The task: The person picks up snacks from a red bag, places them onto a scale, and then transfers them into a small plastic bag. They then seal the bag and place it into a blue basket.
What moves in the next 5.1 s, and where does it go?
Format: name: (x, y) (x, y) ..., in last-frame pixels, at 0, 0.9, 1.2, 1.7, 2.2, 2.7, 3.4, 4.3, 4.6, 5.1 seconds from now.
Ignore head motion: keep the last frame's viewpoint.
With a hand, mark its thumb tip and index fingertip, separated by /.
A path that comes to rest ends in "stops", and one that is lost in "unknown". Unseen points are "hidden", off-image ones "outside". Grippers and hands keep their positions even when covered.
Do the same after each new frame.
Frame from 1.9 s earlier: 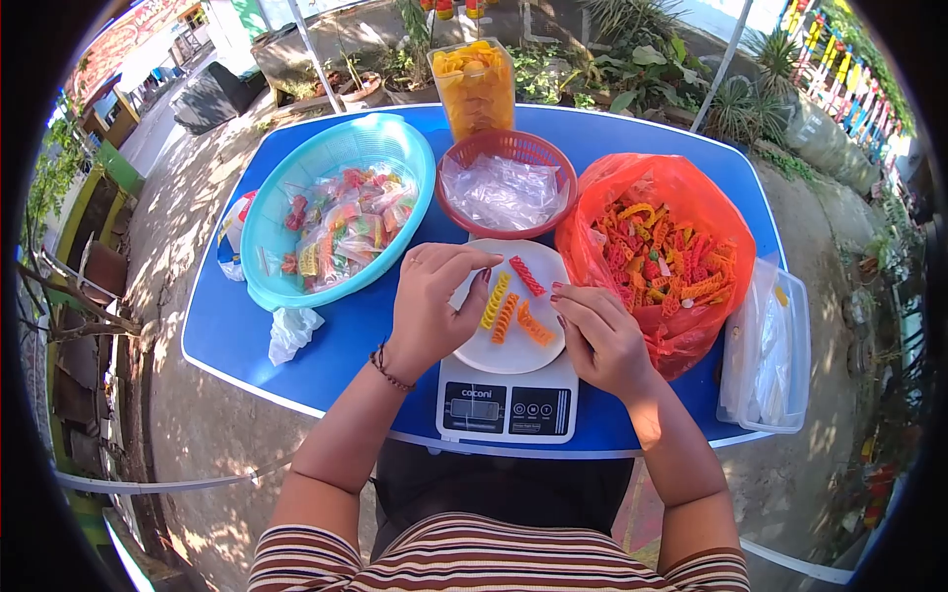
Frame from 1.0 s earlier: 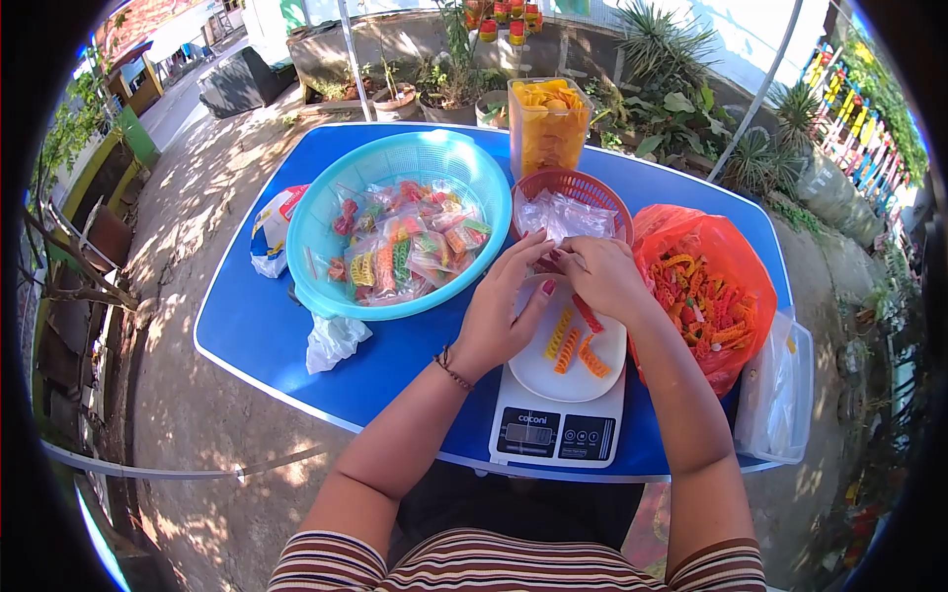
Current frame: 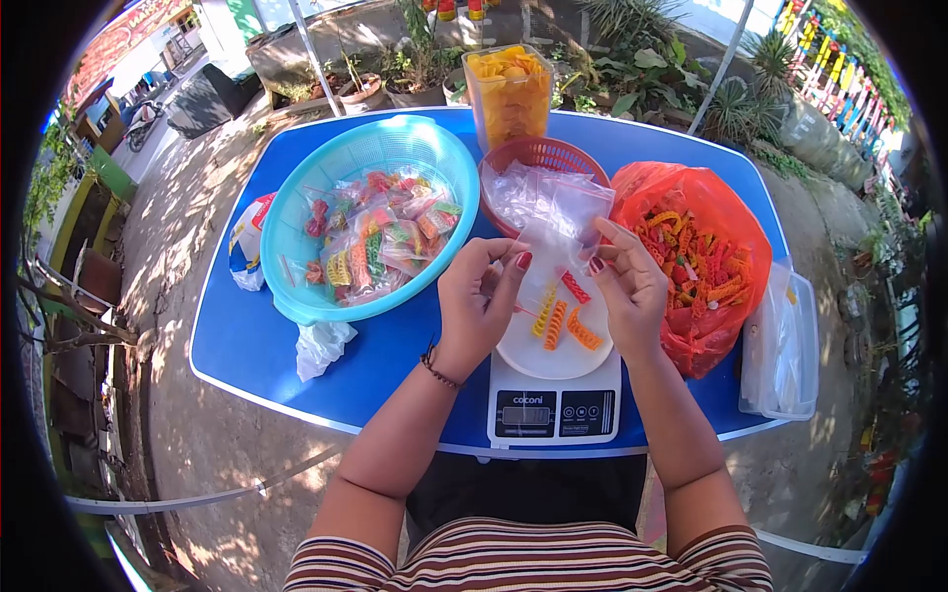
small clear zip bag: (563, 237) (535, 274) (514, 276) (527, 278) (531, 294) (549, 299) (532, 288) (547, 297) (551, 298) (558, 294)
yellow lattice snack: (544, 311) (544, 311) (544, 311) (553, 303) (590, 278) (571, 298) (526, 305) (540, 315) (545, 319) (554, 311)
straight orange lattice snack: (554, 324) (554, 324) (554, 324) (554, 324) (554, 324) (554, 324) (554, 324) (610, 266) (579, 279) (579, 281)
left hand: (525, 262)/(521, 251) (493, 268)/(506, 246) (491, 255)/(512, 228) (521, 268)/(529, 260) (556, 307)/(549, 278) (554, 298)/(562, 284) (517, 261)/(529, 265) (552, 296)/(548, 275) (557, 303)/(558, 274) (554, 298)/(560, 277)
right hand: (594, 265)/(592, 229) (571, 311)/(575, 302) (562, 316)/(553, 297) (565, 304)/(560, 292) (608, 283)/(620, 269) (588, 290)/(594, 277) (570, 299)/(575, 282) (612, 276)/(618, 257) (583, 288)/(599, 262) (587, 292)/(596, 275)

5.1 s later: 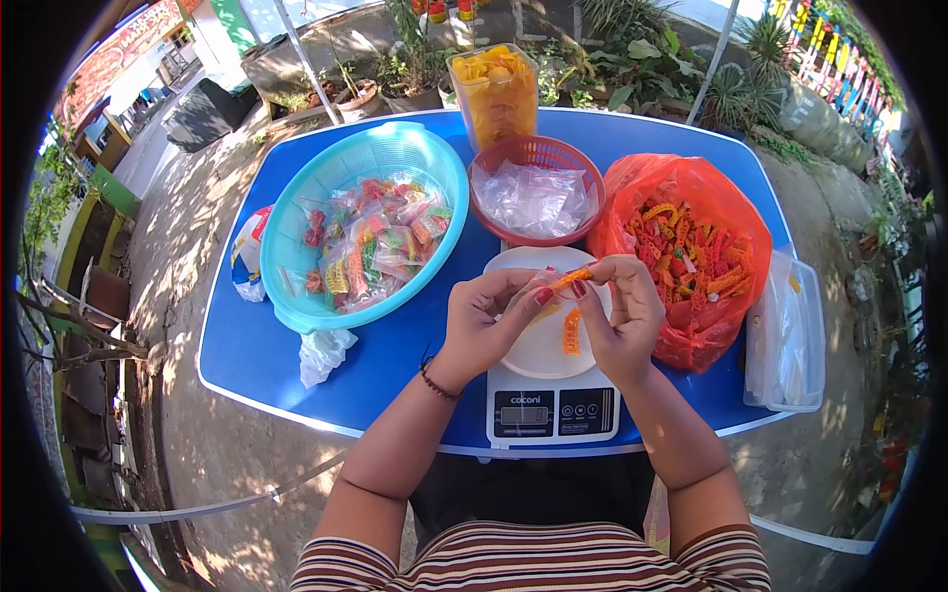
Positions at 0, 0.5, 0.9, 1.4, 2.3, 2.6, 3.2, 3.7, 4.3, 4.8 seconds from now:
small clear zip bag: (548, 293) (536, 282) (526, 279) (533, 295) (539, 300) (518, 279) (524, 275) (533, 295) (538, 293) (543, 301)
yellow lattice snack: (545, 311) (530, 306) (527, 300) (530, 308) (534, 322) (518, 302) (521, 294) (535, 305) (537, 313) (538, 320)
straight orange lattice snack: (566, 280) (524, 294) (512, 295) hidden hidden (502, 299) hidden hidden hidden hidden
red lattice snack: (558, 280) (558, 280) (566, 281) (589, 276) (533, 309) (506, 289) hidden hidden hidden (515, 320)
curved orange lattice snack: (570, 330) (570, 330) (570, 330) (570, 330) (570, 330) (574, 329) (578, 288) (574, 268) (557, 272) (557, 272)
left hand: (544, 298)/(550, 276) (516, 269)/(524, 263) (509, 261)/(522, 259) (546, 299)/(544, 275) (530, 285)/(546, 279) (497, 256)/(516, 259) (513, 265)/(525, 260) (536, 288)/(530, 271) (545, 296)/(536, 266) (531, 284)/(541, 265)
right hand: (577, 290)/(586, 272) (575, 291)/(571, 266) (574, 288)/(570, 265) (597, 285)/(622, 258) (557, 306)/(563, 289) (566, 321)/(566, 301) (613, 272)/(597, 263) (617, 271)/(607, 245) (604, 264)/(589, 250) (590, 291)/(593, 274)

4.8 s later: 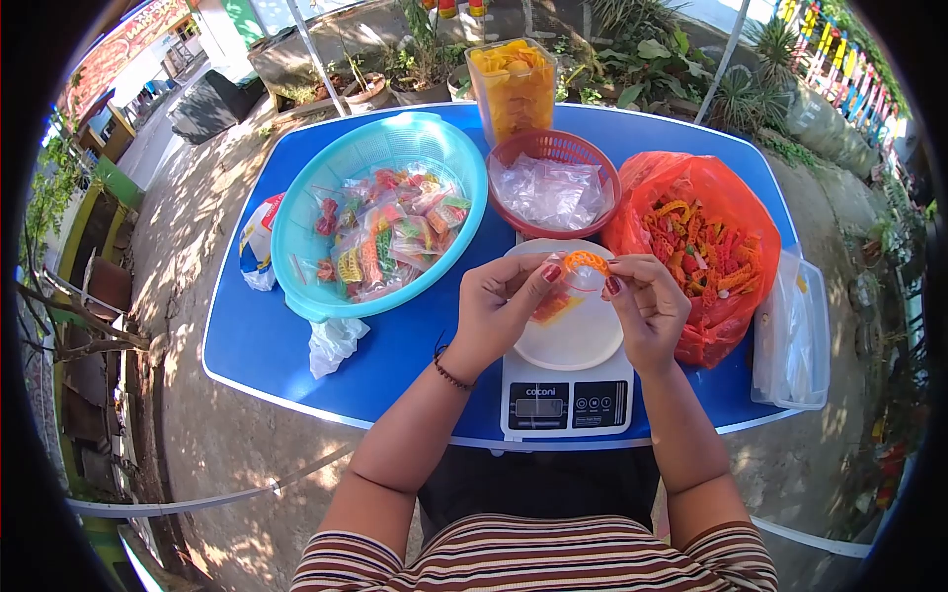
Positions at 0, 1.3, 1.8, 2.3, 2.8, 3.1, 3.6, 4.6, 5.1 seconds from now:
small clear zip bag: (563, 292) (571, 292) (564, 298) (559, 291) (569, 295) (577, 294) (577, 294) (381, 224) (354, 248)
yellow lattice snack: (558, 311) (567, 317) (551, 323) (560, 314) (564, 312) (568, 311) (575, 310) (393, 237) (353, 257)
curved orange lattice snack: (585, 260) (578, 278) (564, 281) (550, 284) (575, 301) (574, 302) hidden hidden hidden
left hand: (552, 274)/(561, 256) (569, 304)/(574, 263) (567, 303)/(573, 270) (566, 300)/(568, 263) (562, 288)/(565, 277) (564, 286)/(568, 281) (548, 291)/(557, 281) (370, 269)/(341, 243) (506, 325)/(505, 280)
right hand: (610, 283)/(613, 266) (597, 302)/(599, 278) (574, 315)/(581, 297) (594, 296)/(592, 274) (601, 296)/(605, 292) (603, 300)/(606, 297) (603, 286)/(605, 284) (401, 248)/(396, 234) (521, 296)/(515, 275)

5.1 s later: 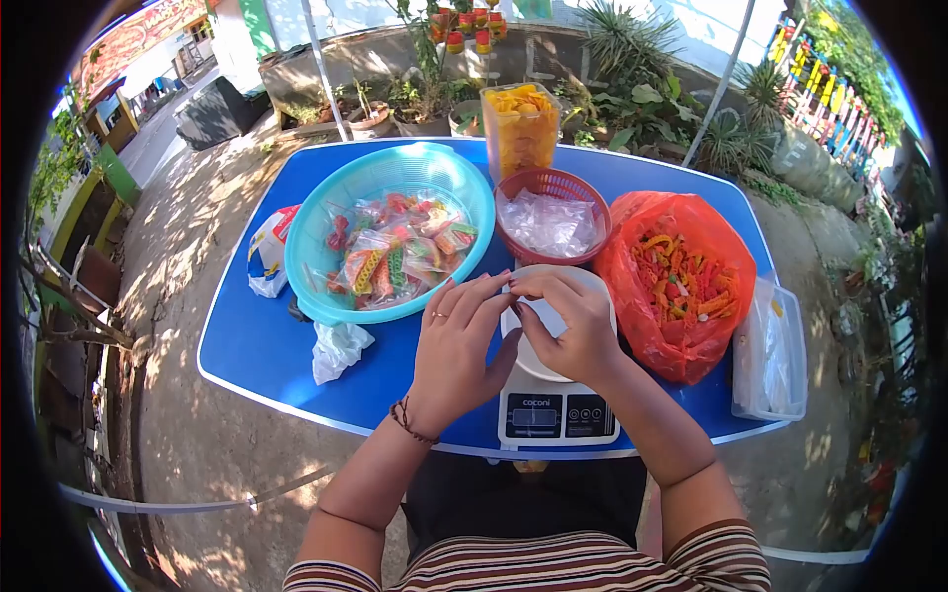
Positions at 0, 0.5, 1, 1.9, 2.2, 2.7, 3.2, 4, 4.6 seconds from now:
yellow lattice snack: hidden hidden hidden (699, 290) (689, 285) (680, 290) (700, 301) (661, 290) (582, 308)
straight orange lattice snack: hidden hidden hidden hidden hidden hidden (675, 281) (646, 268) (541, 321)
left hand: (509, 336)/(512, 293) (662, 390)/(679, 337) (670, 378)/(685, 341) (667, 395)/(674, 349) (673, 382)/(674, 337) (663, 385)/(667, 340) (662, 381)/(664, 336) (629, 273)/(640, 258) (548, 300)/(547, 292)
right hand: (526, 308)/(522, 289) (718, 293)/(711, 283) (715, 304)/(726, 284) (708, 312)/(709, 287) (695, 306)/(694, 278) (688, 301)/(689, 279) (683, 300)/(693, 298) (641, 287)/(644, 281) (583, 311)/(587, 286)

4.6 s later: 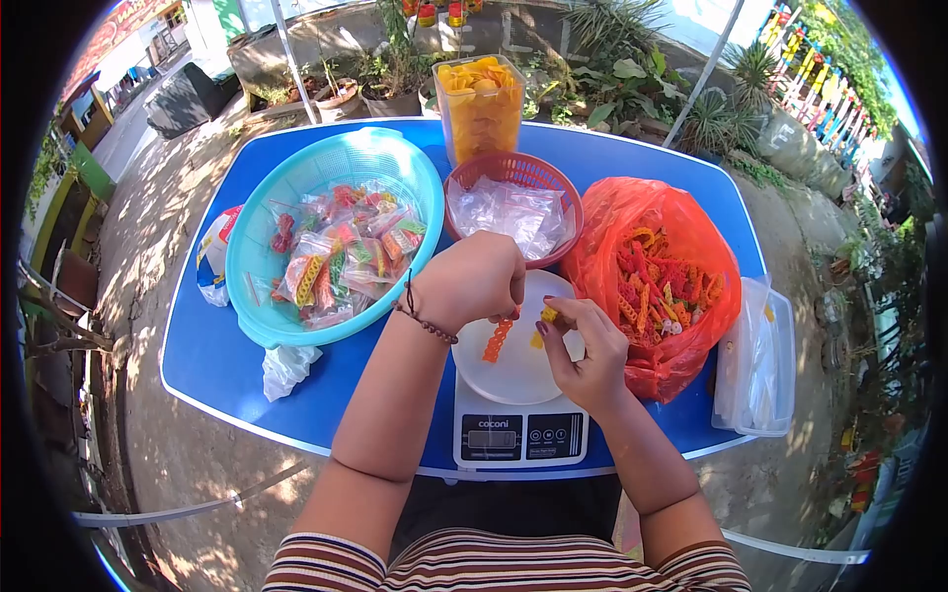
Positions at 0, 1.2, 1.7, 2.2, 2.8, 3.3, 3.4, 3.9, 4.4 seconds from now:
yellow lattice snack: (544, 326) (512, 353) stops
red lattice snack: hidden hidden hidden hidden (658, 276) (660, 269) (634, 283) (548, 343) (542, 347)
left hand: (506, 312)/(505, 301) (619, 365)/(636, 334) (596, 333)/(613, 314) (605, 336)/(619, 319) (590, 291)/(609, 279) (589, 291)/(608, 263) (591, 289)/(603, 256) (550, 329)/(551, 311) (594, 302)/(594, 278)
right hand: (546, 326)/(550, 300) (668, 309)/(669, 298) (651, 310)/(663, 277) (657, 293)/(668, 266) (659, 297)/(653, 273) (663, 288)/(668, 281) (636, 304)/(643, 298) (561, 355)/(555, 345) (615, 319)/(613, 309)

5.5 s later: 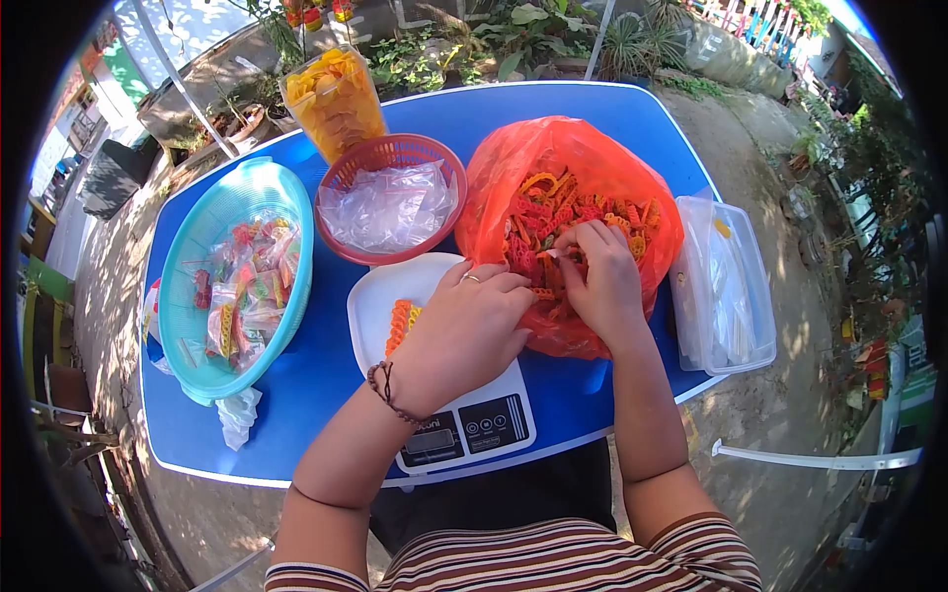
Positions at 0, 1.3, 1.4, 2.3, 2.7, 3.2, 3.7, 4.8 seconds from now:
small orange snack piece: (548, 258) (391, 308) stops
left hand: (524, 335)/(528, 301) (401, 362)/(388, 327) (394, 359)/(379, 322) (383, 346)/(373, 316) (389, 357)/(375, 324) (394, 356)/(380, 324) (394, 356)/(383, 320) (337, 363)/(347, 315)
right hand: (566, 262)/(563, 242) (466, 338)/(460, 326) (468, 332)/(459, 320) (472, 331)/(467, 316) (467, 343)/(463, 332) (474, 337)/(467, 326) (467, 341)/(455, 328) (421, 405)/(382, 368)

